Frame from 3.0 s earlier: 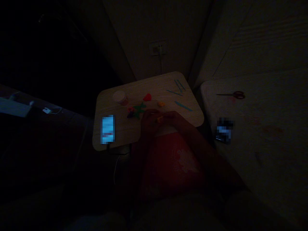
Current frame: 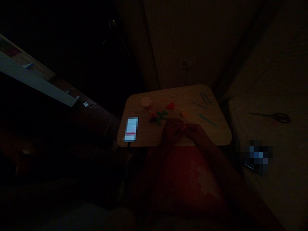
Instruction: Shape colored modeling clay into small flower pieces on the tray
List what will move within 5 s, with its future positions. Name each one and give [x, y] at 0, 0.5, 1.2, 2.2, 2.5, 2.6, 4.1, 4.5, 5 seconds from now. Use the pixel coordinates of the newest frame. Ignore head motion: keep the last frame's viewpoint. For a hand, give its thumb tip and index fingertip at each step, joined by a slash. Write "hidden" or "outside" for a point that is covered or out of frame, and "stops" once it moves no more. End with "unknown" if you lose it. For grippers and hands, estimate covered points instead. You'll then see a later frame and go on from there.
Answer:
left hand: [185, 128]/[186, 126] [184, 128]/[184, 127] [183, 127]/[183, 126] [181, 129]/[185, 127] [181, 129]/[185, 128] [182, 129]/[185, 127] [183, 132]/[182, 123] [178, 127]/[180, 127] [186, 130]/[184, 128]
right hand: [179, 130]/[177, 130] [180, 129]/[178, 130] [181, 127]/[179, 129] [185, 129]/[183, 122] [187, 127]/[185, 125] [187, 127]/[184, 125] [188, 128]/[185, 124] [185, 130]/[183, 125] [185, 128]/[186, 128]

